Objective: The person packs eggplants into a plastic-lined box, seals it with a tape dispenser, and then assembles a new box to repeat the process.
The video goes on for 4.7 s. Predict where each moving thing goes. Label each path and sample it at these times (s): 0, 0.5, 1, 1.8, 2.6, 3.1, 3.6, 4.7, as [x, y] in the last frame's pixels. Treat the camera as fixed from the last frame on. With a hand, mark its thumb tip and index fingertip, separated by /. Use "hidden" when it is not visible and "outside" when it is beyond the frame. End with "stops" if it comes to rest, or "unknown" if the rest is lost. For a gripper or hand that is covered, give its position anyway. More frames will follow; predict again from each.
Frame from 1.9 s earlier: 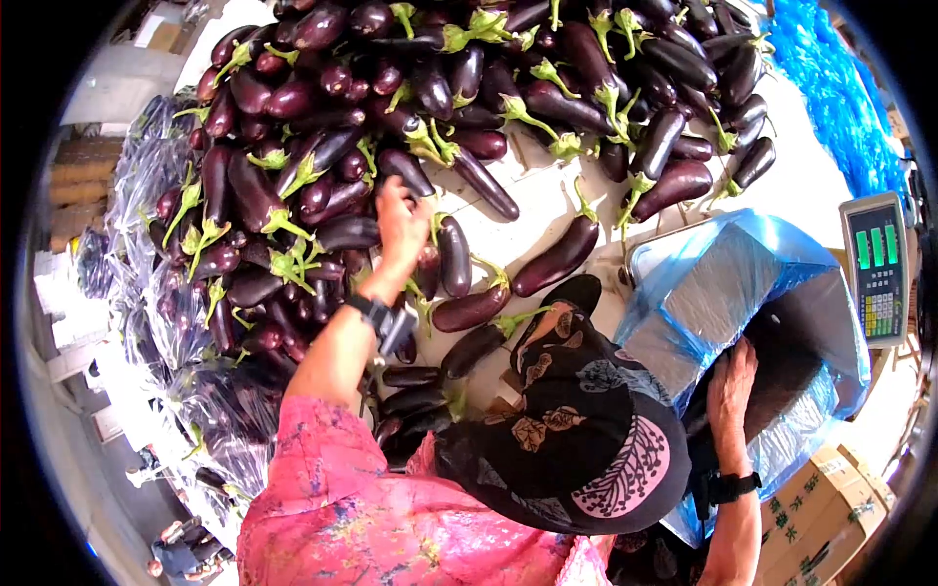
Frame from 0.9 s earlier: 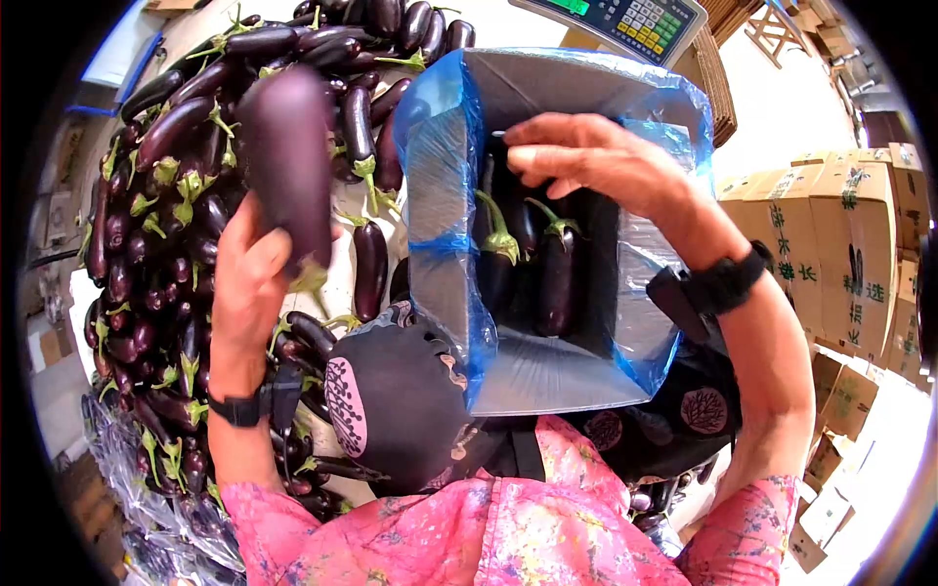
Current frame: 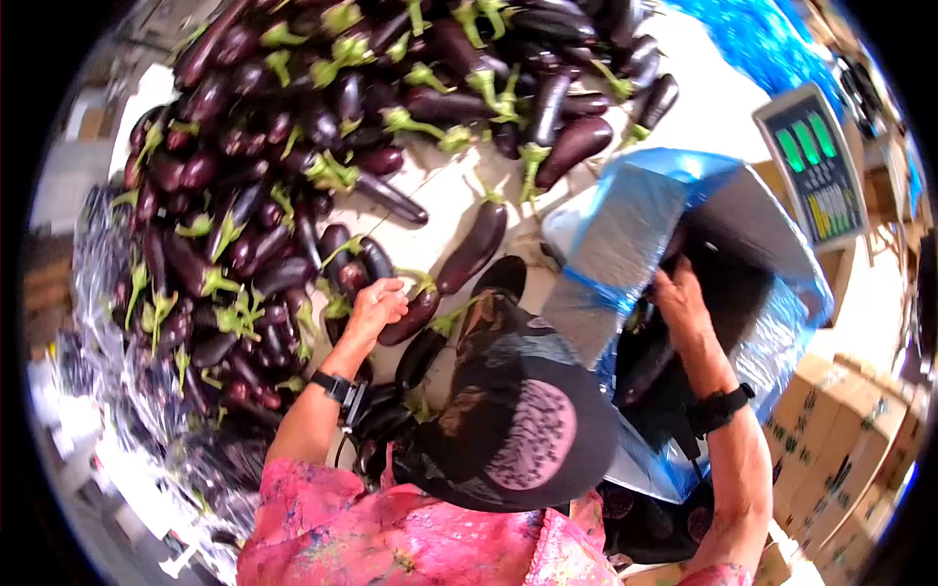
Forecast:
glossy dark eggplant with long stem: [421, 356] [421, 356] [432, 337] [709, 317] [700, 335] [727, 324] [741, 374] [679, 311]
left hand: [399, 293]/[403, 285] [373, 341]/[362, 319] [433, 365]/[424, 346] [667, 300]/[757, 240] [702, 329]/[720, 269] [694, 275]/[723, 264] [692, 323]/[703, 307] [668, 290]/[693, 286]
right hand: [648, 261]/[661, 256] [655, 269]/[655, 256] [655, 277]/[648, 272] [728, 351]/[703, 306] [653, 394]/[737, 327] [709, 344]/[737, 334] [702, 435]/[776, 384] [680, 284]/[699, 296]

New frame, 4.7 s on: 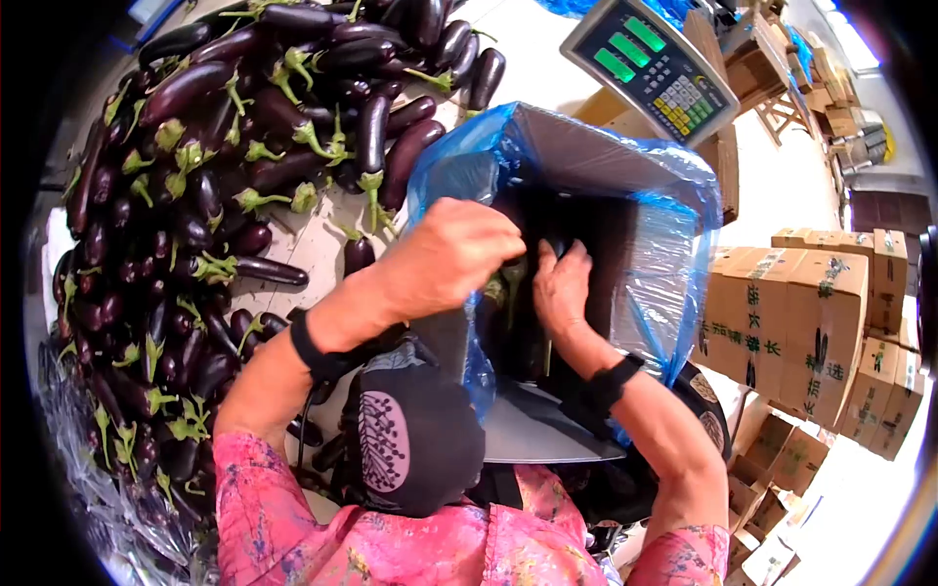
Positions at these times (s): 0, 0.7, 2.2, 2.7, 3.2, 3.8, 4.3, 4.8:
glossy dark eggplant with long stem: [551, 271] [545, 243] hidden [552, 254] stops
slender purple eggplant: [270, 270] [270, 270] [599, 276] [590, 273] [587, 254] stops
large curved purple eggplant: [358, 256] [358, 256] [358, 256] [358, 256] [358, 256] [358, 256] [362, 267] [309, 279]
short reddish-purple eggplant: [323, 372] [323, 372] [323, 372] [323, 372] [323, 372] [330, 359] [318, 328] [325, 360]
left hand: [495, 263]/[518, 248] [262, 328]/[253, 311] [560, 299]/[607, 282] [542, 287]/[575, 261] [257, 322]/[251, 312] [336, 380]/[315, 351] [370, 305]/[339, 268] [254, 289]/[310, 277]
right hand: [540, 245]/[569, 248] [543, 263]/[575, 236] [642, 288]/[648, 275] [600, 305]/[593, 289] [585, 323]/[574, 281] [576, 326]/[566, 285] [556, 340]/[547, 298] [549, 337]/[547, 305]

